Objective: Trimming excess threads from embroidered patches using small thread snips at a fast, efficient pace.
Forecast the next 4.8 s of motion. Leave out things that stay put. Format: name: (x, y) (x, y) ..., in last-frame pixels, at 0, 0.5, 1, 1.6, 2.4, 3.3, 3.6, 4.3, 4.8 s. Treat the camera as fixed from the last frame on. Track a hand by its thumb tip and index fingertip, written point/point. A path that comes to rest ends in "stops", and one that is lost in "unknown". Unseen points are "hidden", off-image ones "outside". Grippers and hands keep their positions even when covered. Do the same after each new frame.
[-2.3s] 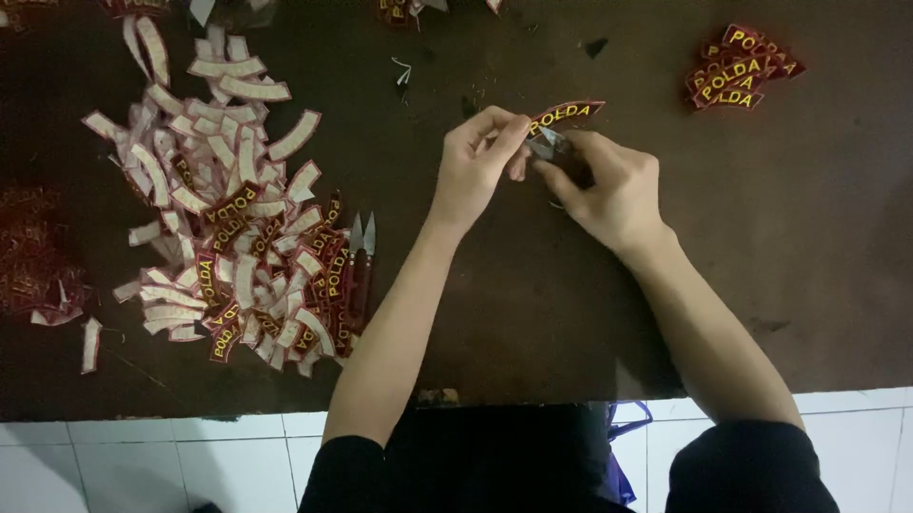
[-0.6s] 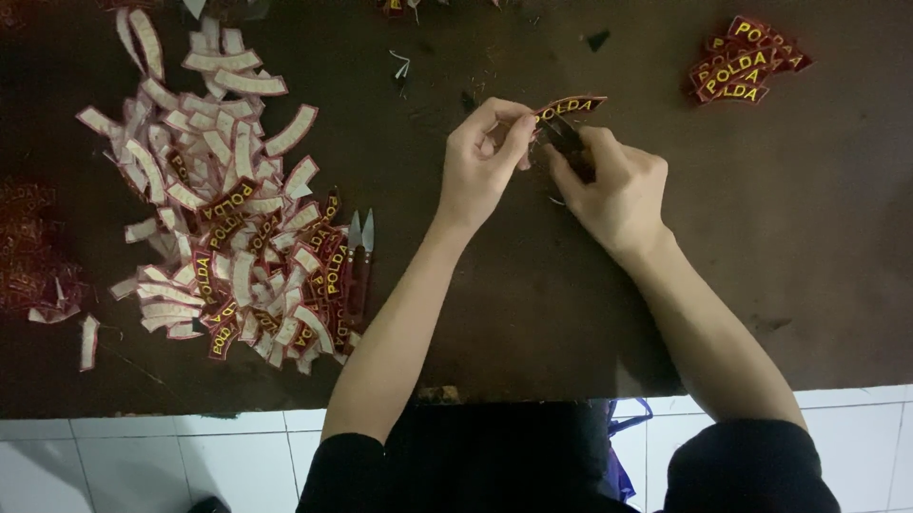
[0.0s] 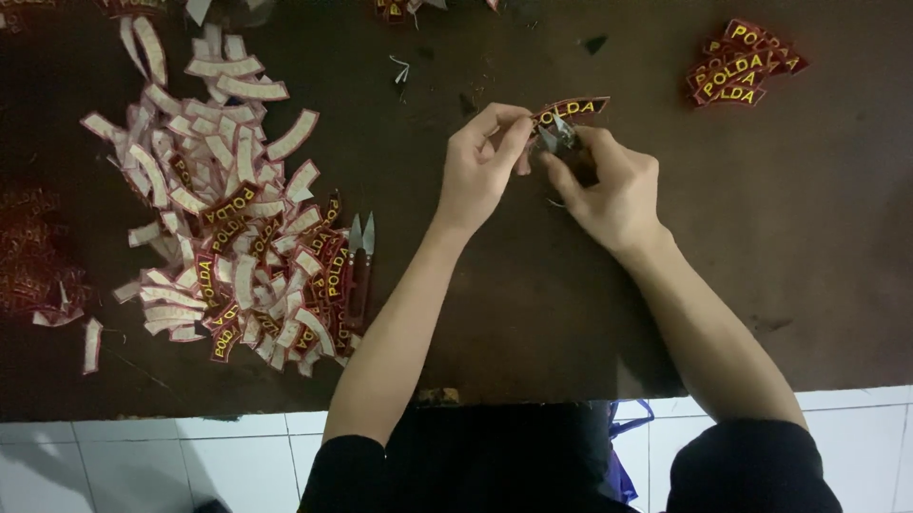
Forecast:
maroon POLDA embroidered patch: (569, 110) (564, 103) (567, 105) (560, 110) (541, 118) (549, 121) stops
small metal thread snips: (568, 145) (568, 141) (569, 146) (593, 123) (566, 145) (573, 137) (576, 139) (570, 148) (599, 135)
right hand: (543, 158)/(569, 141) (548, 148)/(574, 135) (549, 146)/(569, 140) (579, 133)/(583, 119) (554, 161)/(575, 138) (551, 146)/(572, 127) (561, 146)/(572, 141) (553, 154)/(559, 142) (575, 137)/(586, 120)

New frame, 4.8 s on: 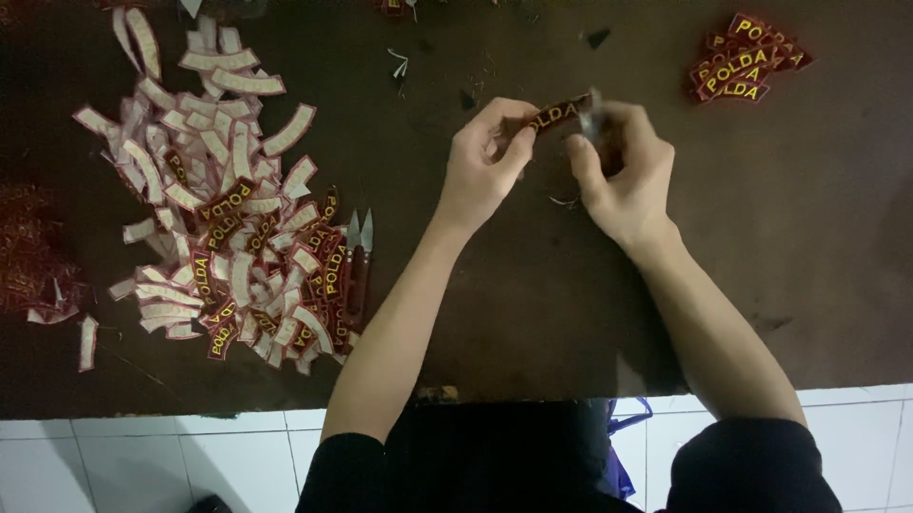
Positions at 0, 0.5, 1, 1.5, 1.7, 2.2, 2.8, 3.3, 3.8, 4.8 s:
maroon POLDA embroidered patch: (551, 115) (547, 136) (538, 125) (543, 120) stops
small metal thread snips: (601, 133) (612, 136) (569, 144) (572, 140) (576, 140) (567, 142) (566, 143) stops
left hand: (530, 131)/(542, 123) (500, 104)/(533, 86) (536, 132)/(543, 123) (537, 134)/(540, 122) (531, 126)/(535, 117) (521, 119)/(529, 129) (524, 121)/(526, 136) (522, 118)/(524, 135) (526, 127)/(524, 147) (523, 119)/(534, 127)
right hand: (576, 135)/(588, 118) (581, 128)/(587, 152) (550, 154)/(571, 140) (555, 147)/(570, 150) (557, 147)/(576, 148) (548, 151)/(574, 136) (550, 146)/(574, 136) (548, 152)/(572, 138) (545, 157)/(571, 139) (538, 161)/(564, 144)

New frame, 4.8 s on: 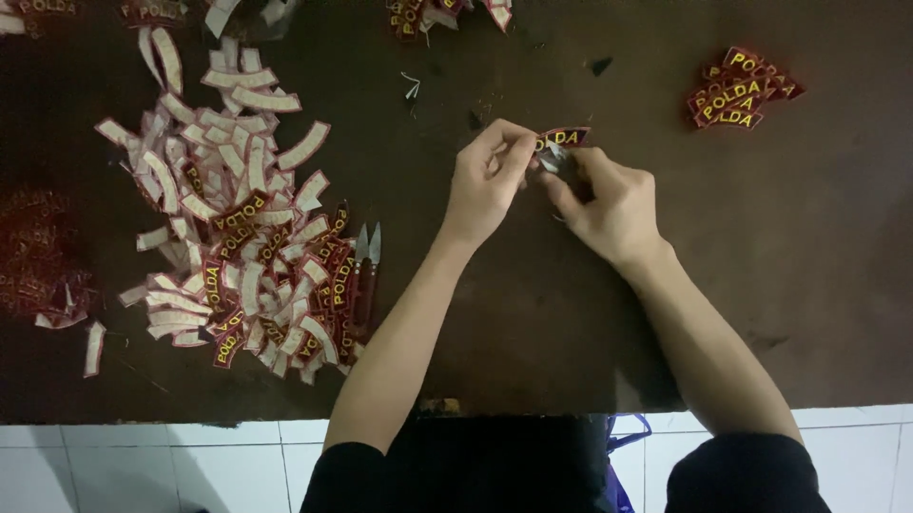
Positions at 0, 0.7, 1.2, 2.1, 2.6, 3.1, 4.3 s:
maroon POLDA embroidered patch: (549, 140) (551, 150) (540, 126) (543, 133) (542, 134) (546, 139) (532, 132)
small metal thread snips: (565, 167) (606, 163) (571, 159) stops
right hand: (543, 180)/(569, 164) (581, 153)/(576, 153) (552, 171)/(577, 163) (551, 170)/(576, 162) (550, 173)/(570, 150) (563, 169)/(570, 158) (563, 171)/(571, 157)

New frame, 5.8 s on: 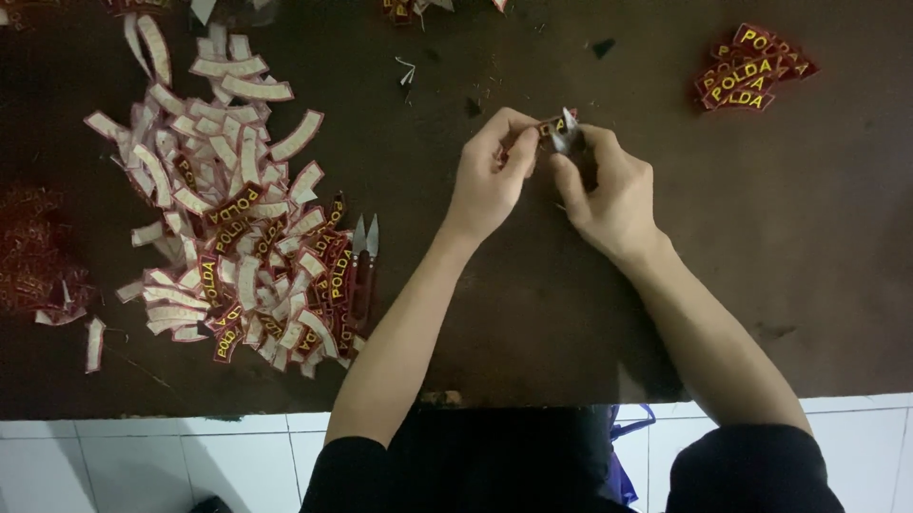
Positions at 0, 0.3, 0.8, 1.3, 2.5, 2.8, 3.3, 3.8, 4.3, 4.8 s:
maroon POLDA embroidered patch: (549, 128) (538, 125) (560, 136) (576, 142) (545, 124) (542, 125) (544, 132) (567, 137) (566, 130) (559, 124)
small metal thread snips: (573, 144) (564, 152) (587, 155) (598, 151) (570, 150) (574, 154) (597, 133) (625, 139) (620, 146) (579, 145)
left hand: (533, 133)/(548, 140) (525, 130)/(541, 133) (553, 148)/(563, 146) (560, 154)/(572, 150) (530, 132)/(539, 128) (529, 131)/(539, 129) (533, 134)/(541, 138) (492, 109)/(508, 138) (542, 134)/(552, 136) (535, 131)/(543, 135)
right hand: (560, 157)/(574, 137) (543, 165)/(564, 142) (567, 147)/(577, 127) (586, 141)/(596, 147) (553, 157)/(572, 149) (558, 161)/(571, 151) (579, 143)/(593, 112) (598, 131)/(599, 168) (593, 133)/(590, 155) (563, 152)/(589, 136)

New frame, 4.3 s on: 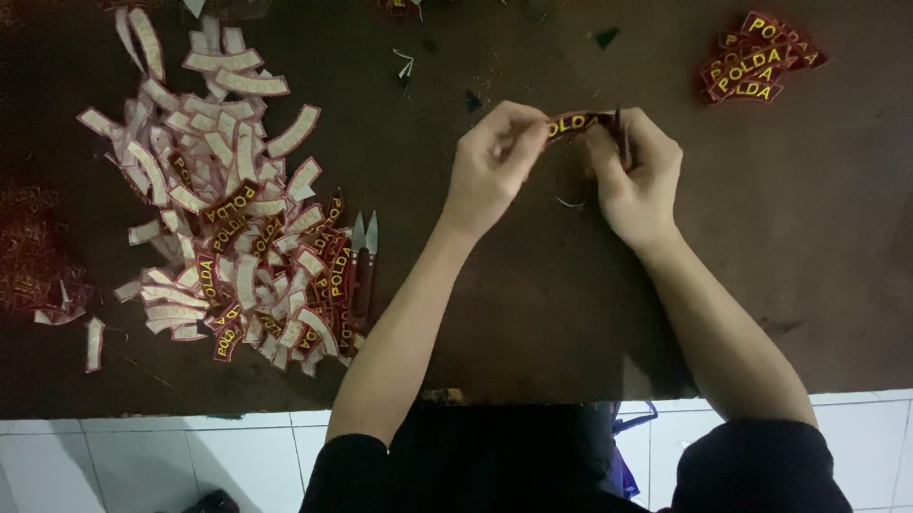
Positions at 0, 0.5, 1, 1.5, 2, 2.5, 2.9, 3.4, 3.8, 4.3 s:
maroon POLDA embroidered patch: (568, 124) (560, 117) (559, 119) (557, 120) (562, 123) (572, 130) (548, 112) (543, 122) (545, 121) (542, 130)
small metal thread snips: (623, 140) (582, 138) (573, 145) (575, 148) (584, 141) (626, 135) (613, 131) (583, 138) (574, 142) (576, 141)
right hand: (596, 126)/(593, 149) (565, 146)/(592, 129) (555, 151)/(569, 138) (557, 148)/(576, 141) (568, 145)/(581, 144) (587, 132)/(595, 126) (596, 138)/(607, 114) (562, 141)/(578, 127) (556, 153)/(578, 135) (551, 152)/(579, 139)

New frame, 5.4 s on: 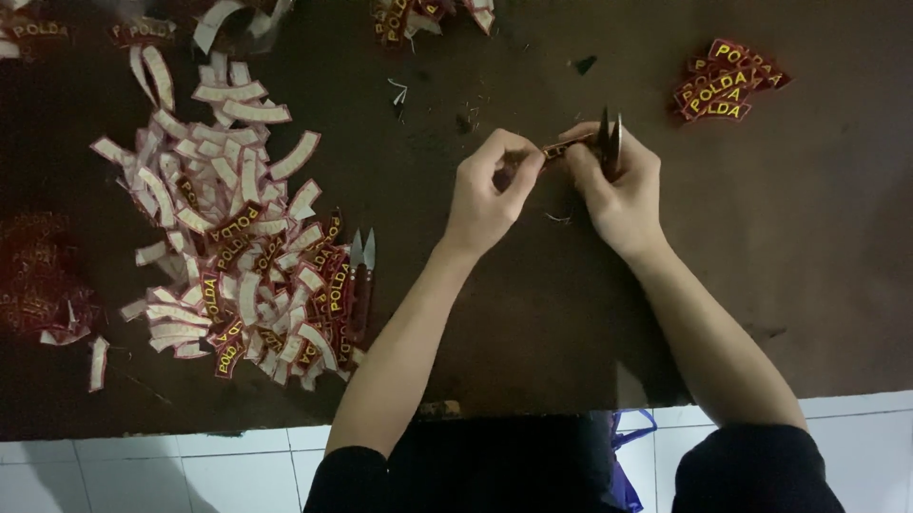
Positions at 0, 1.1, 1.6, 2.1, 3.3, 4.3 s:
maroon POLDA embroidered patch: (561, 147) (556, 157) (528, 154) (534, 154) (539, 165) (720, 87)
small metal thread snips: (611, 147) (593, 169) (612, 153) (553, 171) (551, 176) (796, 91)
left hand: (541, 156)/(541, 164) (539, 159)/(546, 157) (523, 145)/(526, 140) (525, 148)/(532, 140) (525, 152)/(536, 143) (560, 171)/(559, 193)
right hand: (568, 150)/(559, 143) (563, 165)/(564, 177) (584, 150)/(575, 178) (547, 170)/(539, 186) (552, 163)/(544, 199) (785, 65)/(796, 79)

